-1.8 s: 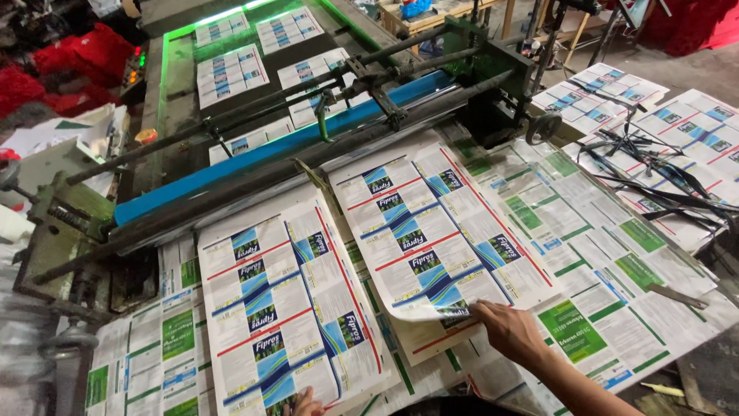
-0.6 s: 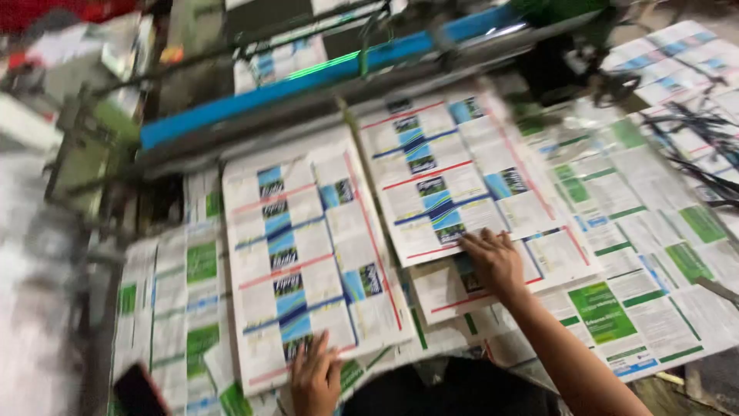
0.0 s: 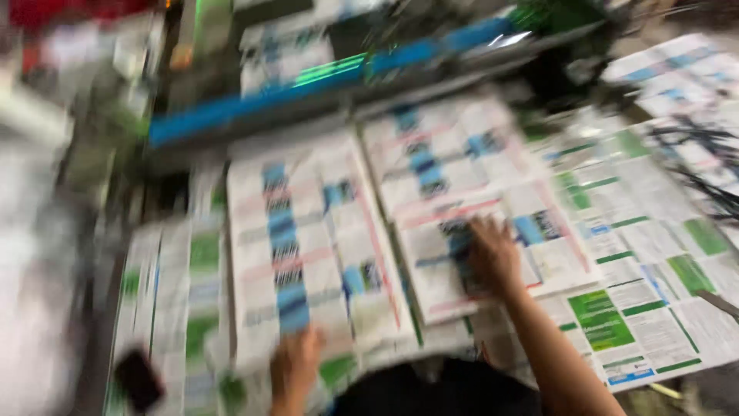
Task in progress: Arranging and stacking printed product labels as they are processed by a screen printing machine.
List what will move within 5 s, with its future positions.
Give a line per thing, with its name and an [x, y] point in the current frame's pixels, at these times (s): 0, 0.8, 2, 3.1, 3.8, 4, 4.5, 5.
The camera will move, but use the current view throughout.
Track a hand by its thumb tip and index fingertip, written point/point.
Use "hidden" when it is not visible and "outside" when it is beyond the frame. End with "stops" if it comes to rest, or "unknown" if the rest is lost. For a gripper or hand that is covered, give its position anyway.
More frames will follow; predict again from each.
printed Fipros label sheet: [450, 148] [377, 23] stops
printed Fipros label sheet: [309, 248] [299, 231] [272, 63] stops
printed Fipros label sheet: [497, 248] [497, 248] [523, 228] [426, 218] [453, 181] [456, 177] [467, 159] [333, 60]
left hand: [319, 345]/[318, 344] [326, 323]/[329, 316] [330, 330]/[329, 313] [342, 351]/[336, 334] [338, 351]/[336, 336] [337, 351]/[336, 337] [342, 356]/[338, 337] [311, 338]/[313, 334]
right hand: [478, 244]/[473, 225] [475, 232]/[473, 224] [477, 280]/[476, 272] [503, 297]/[484, 288] [479, 260]/[462, 247] [475, 252]/[459, 238] [467, 244]/[451, 219] [466, 240]/[450, 220]

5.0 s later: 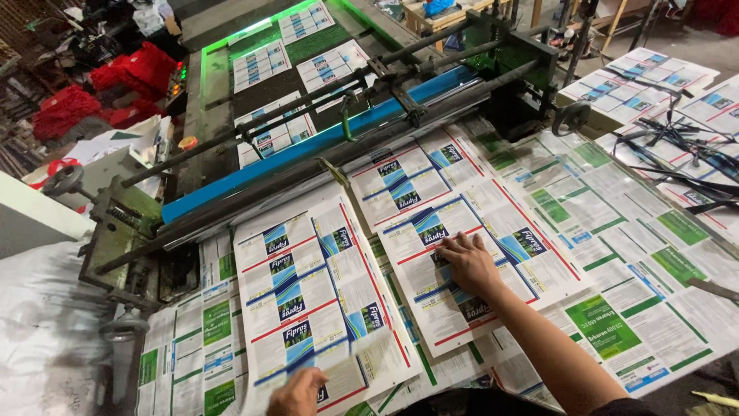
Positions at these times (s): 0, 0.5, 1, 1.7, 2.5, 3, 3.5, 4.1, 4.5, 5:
printed Fipros label sheet: [309, 289] [307, 290] [292, 266] [262, 135] stops
printed Fipros label sheet: [479, 263] [479, 263] [479, 263] [454, 231] [443, 229] [433, 226] [426, 201] [419, 183] [403, 175] [403, 175]
printed Fipros label sheet: hidden hidden [266, 393] [266, 393] [266, 393] [266, 393] [266, 393] [266, 393] [297, 298] [290, 297]
left hand: [320, 383]/[322, 378] [328, 391]/[335, 379] [312, 351]/[319, 343] [339, 346]/[325, 328] [351, 385]/[347, 378] [355, 379]/[349, 379] [356, 383]/[350, 382] [358, 386]/[350, 386] [341, 375]/[341, 369] [340, 369]/[344, 364]
right hand: [453, 261]/[436, 245] [453, 259]/[437, 244] [450, 252]/[435, 242] [480, 286]/[471, 275] unknown

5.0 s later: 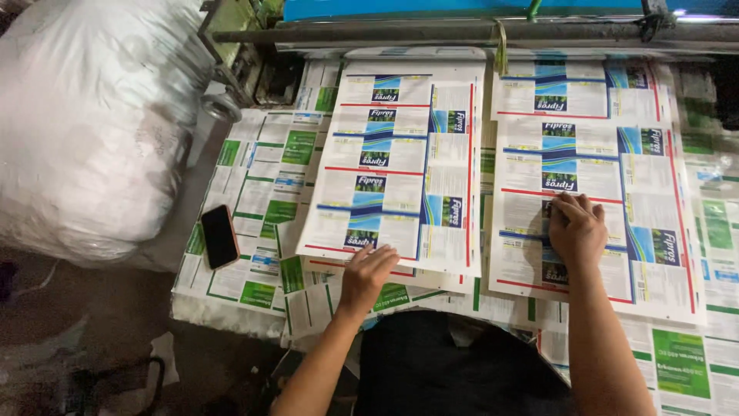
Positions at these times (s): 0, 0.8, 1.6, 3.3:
printed Fipros label sheet: [398, 168] [402, 130] [408, 95] [408, 95]
printed Fipros label sheet: [589, 214] [589, 214] [623, 200] [602, 173]
left hand: [389, 255]/[394, 253] [379, 206]/[393, 204] [391, 283]/[393, 254] [388, 263]/[380, 260]
right hand: [557, 208]/[555, 202] [558, 204]/[556, 198] [544, 298]/[548, 264] [557, 264]/[548, 249]

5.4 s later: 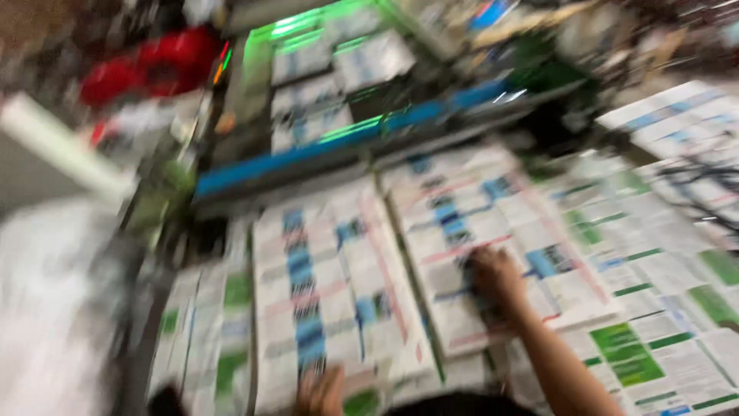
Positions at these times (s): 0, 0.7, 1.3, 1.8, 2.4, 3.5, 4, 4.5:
printed Fipros label sheet: [335, 289] [337, 262] [341, 240] [317, 209] stops
printed Fipros label sheet: [502, 248] [502, 248] [502, 248] [489, 244] [484, 233] [483, 222] [467, 215] [430, 208]
left hand: [334, 388]/[340, 378] [316, 340]/[323, 330] [329, 314]/[327, 308] [349, 387]/[347, 374] [345, 370]/[344, 362] [344, 390]/[340, 383] unknown
right hand: [478, 272]/[474, 259] [472, 267]/[466, 257] [469, 271]/[464, 259] [499, 352]/[491, 328] [496, 324]/[496, 324] [502, 316]/[485, 303] [474, 281]/[461, 280] [461, 269]/[460, 246]

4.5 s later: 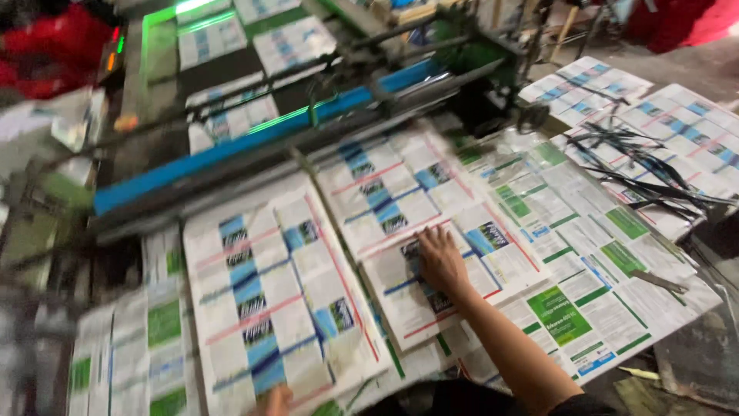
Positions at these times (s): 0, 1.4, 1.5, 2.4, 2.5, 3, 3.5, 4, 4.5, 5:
printed Fipros label sheet: [393, 191] [353, 78] [353, 78] [353, 78] [353, 78] hidden hidden hidden hidden hidden
printed Fipros label sheet: hidden [265, 248] [272, 246] [226, 119] stops
printed Fipros label sheet: [456, 277] [456, 277] [456, 277] [450, 227] [449, 227] [447, 209] [438, 204] [422, 182] [410, 170] [349, 69]
printed Fipros label sheet: hidden [316, 344] [316, 344] [316, 344] [316, 344] [316, 344] [316, 344] [316, 344] [316, 344] [289, 301]
right hand: [423, 252]/[422, 229] [433, 247]/[433, 235] [433, 248]/[433, 235] [458, 328]/[449, 303] [457, 324]/[448, 305] [472, 297]/[458, 291] [464, 291]/[444, 284] [438, 259]/[421, 245] [437, 257]/[420, 238] [433, 254]/[421, 238]

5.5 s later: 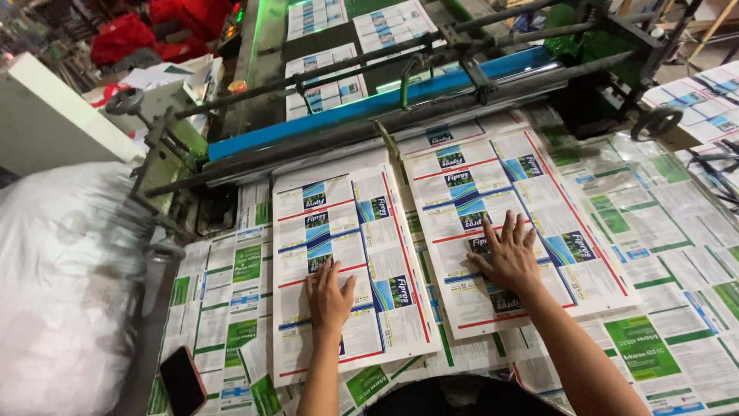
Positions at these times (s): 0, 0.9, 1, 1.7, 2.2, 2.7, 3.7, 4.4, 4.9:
printed Fipros label sheet: [349, 272] [349, 272] [349, 272] [349, 272] [349, 272] [349, 272] [352, 268] [339, 249] [339, 234]
left hand: [355, 277]/[337, 262] [344, 277]/[342, 274] [342, 278]/[341, 274] [353, 277]/[326, 269] [352, 280]/[325, 274] [351, 281]/[325, 274] [368, 342]/[360, 332] [342, 330]/[345, 331] [345, 313]/[352, 307]
right hand: [470, 255]/[486, 218] [472, 254]/[484, 224] [473, 253]/[485, 225] [478, 253]/[495, 233] [478, 253]/[496, 237] [478, 252]/[497, 232] [482, 252]/[499, 239] stops

